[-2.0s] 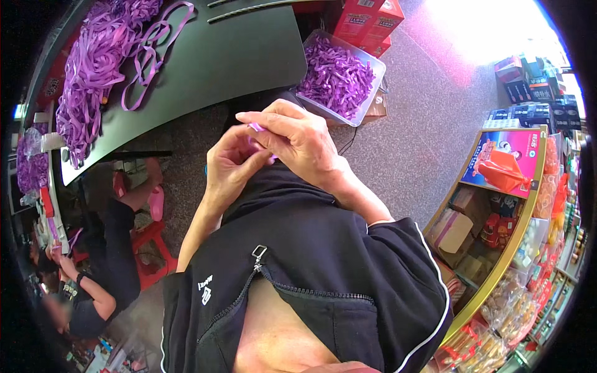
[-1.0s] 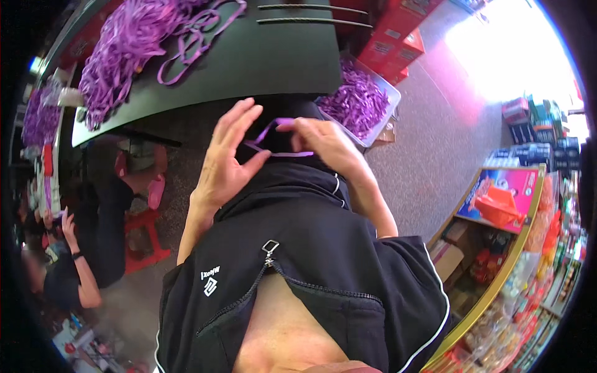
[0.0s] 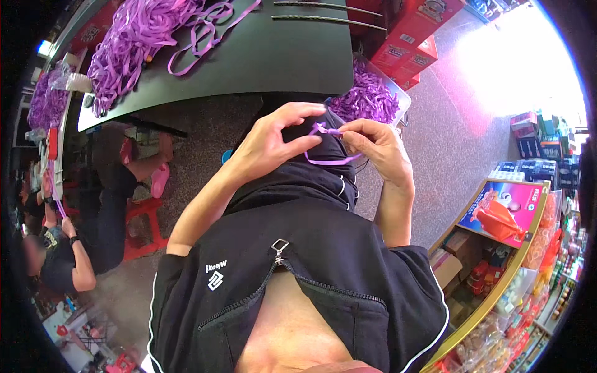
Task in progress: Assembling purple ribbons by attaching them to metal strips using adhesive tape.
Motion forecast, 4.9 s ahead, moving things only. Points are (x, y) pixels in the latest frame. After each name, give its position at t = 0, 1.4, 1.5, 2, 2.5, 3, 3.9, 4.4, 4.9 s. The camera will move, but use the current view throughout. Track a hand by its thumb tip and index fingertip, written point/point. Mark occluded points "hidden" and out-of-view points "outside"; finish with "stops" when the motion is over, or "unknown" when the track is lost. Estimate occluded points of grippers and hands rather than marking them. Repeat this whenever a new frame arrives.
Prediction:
purple ribbon lanyard: (330, 142) (378, 28) (377, 26) (355, 22) (353, 29) (353, 37) (349, 33) (347, 45) (363, 33)
left hand: (315, 143)/(319, 113) outside outside (354, 9)/(352, 9) (356, 13)/(353, 12) (355, 8)/(354, 8) stops
right hand: (347, 135)/(340, 134) (386, 25)/(388, 22) (382, 26)/(384, 24) (358, 25)/(361, 23) (421, 39)/(412, 36) (502, 89)/(458, 114) (346, 33)/(349, 29) (343, 82)/(346, 84) (359, 69)/(355, 70)

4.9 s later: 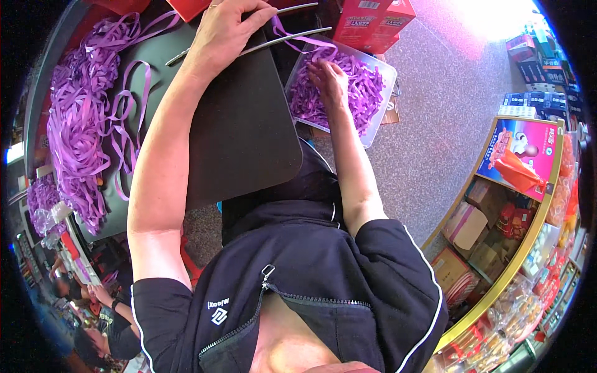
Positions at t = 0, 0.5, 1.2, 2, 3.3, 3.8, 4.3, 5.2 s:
purple ribbon lanyard: (300, 41) (296, 44) (291, 50) (296, 61) (290, 51) (291, 48) (295, 44) (299, 45)
right hand: (322, 61)/(318, 62) (330, 66)/(326, 69) (309, 83)/(312, 80) (321, 103)/(321, 97) (309, 73)/(312, 69) (321, 69)/(318, 69) (313, 64)/(308, 63) (312, 73)/(316, 76)

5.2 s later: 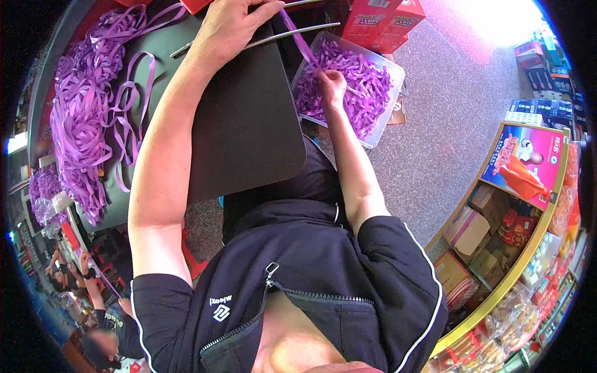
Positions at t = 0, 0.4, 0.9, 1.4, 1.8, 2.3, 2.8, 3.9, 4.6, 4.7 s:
purple ribbon lanyard: (301, 43) (295, 51) (295, 61) (323, 101) (328, 110) (332, 103) (332, 115) (296, 5) (312, 58) (313, 59)
left hand: (270, 8)/(268, 8) (271, 8)/(269, 8) (270, 6)/(268, 8) (272, 4)/(271, 8) (288, 2)/(281, 2) (292, 1)/(283, 3) outside/(284, 1) (277, 19)/(279, 11) (274, 14)/(283, 4) (274, 14)/(283, 4)
right hand: (315, 71)/(320, 74) (312, 87)/(320, 87) (315, 114)/(318, 108) (356, 195)/(358, 188) (355, 230)/(355, 216) (359, 213)/(358, 201) (362, 244)/(365, 225) outside (367, 104)/(349, 88) (367, 106)/(348, 90)

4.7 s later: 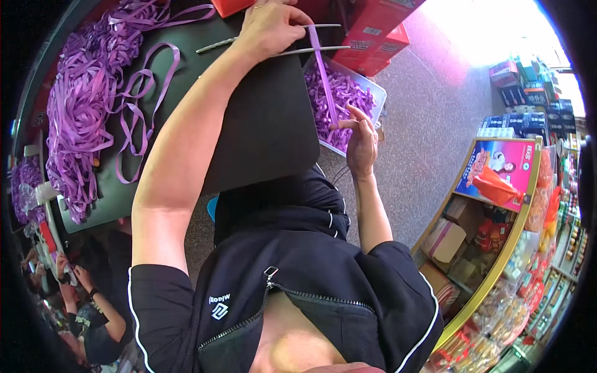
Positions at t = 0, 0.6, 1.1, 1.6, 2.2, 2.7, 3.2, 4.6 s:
purple ribbon lanyard: (325, 75) (322, 76) (319, 74) (326, 75) (333, 75) (331, 70) (323, 20) (318, 42)
right hand: (364, 120)/(348, 105) (360, 127)/(342, 113) (340, 139)/(333, 124) (374, 146)/(351, 122) (352, 134)/(369, 110) (345, 128)/(357, 110) outside (354, 67)/(338, 55)

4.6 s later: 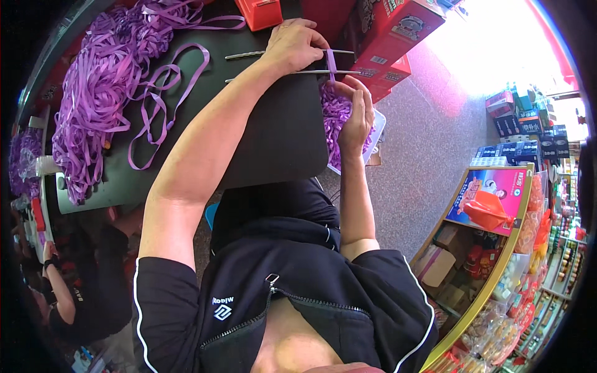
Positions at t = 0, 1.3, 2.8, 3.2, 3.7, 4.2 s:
left hand: (317, 52)/(323, 45) (294, 27)/(322, 44) unknown
right hand: (361, 89)/(348, 78) (370, 78)/(357, 68) outside outside outside/(286, 2) (282, 5)/(288, 9)

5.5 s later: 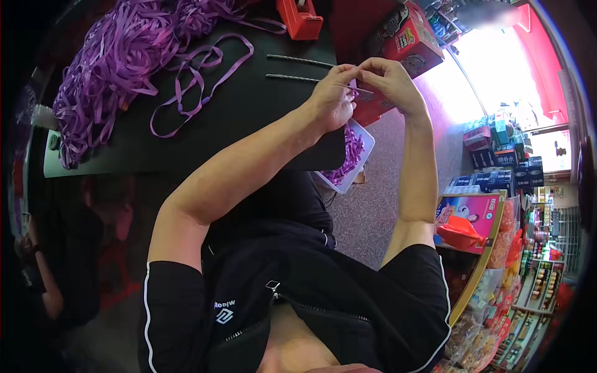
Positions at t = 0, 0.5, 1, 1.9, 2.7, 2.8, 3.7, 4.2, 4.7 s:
right hand: (359, 72)/(356, 74) (380, 74)/(365, 75) (364, 81)/(357, 77) (351, 80)/(357, 83) (361, 84)/(353, 85) (349, 86)/(339, 80) (349, 81)/(343, 81) (362, 76)/(355, 82) (369, 75)/(356, 84)

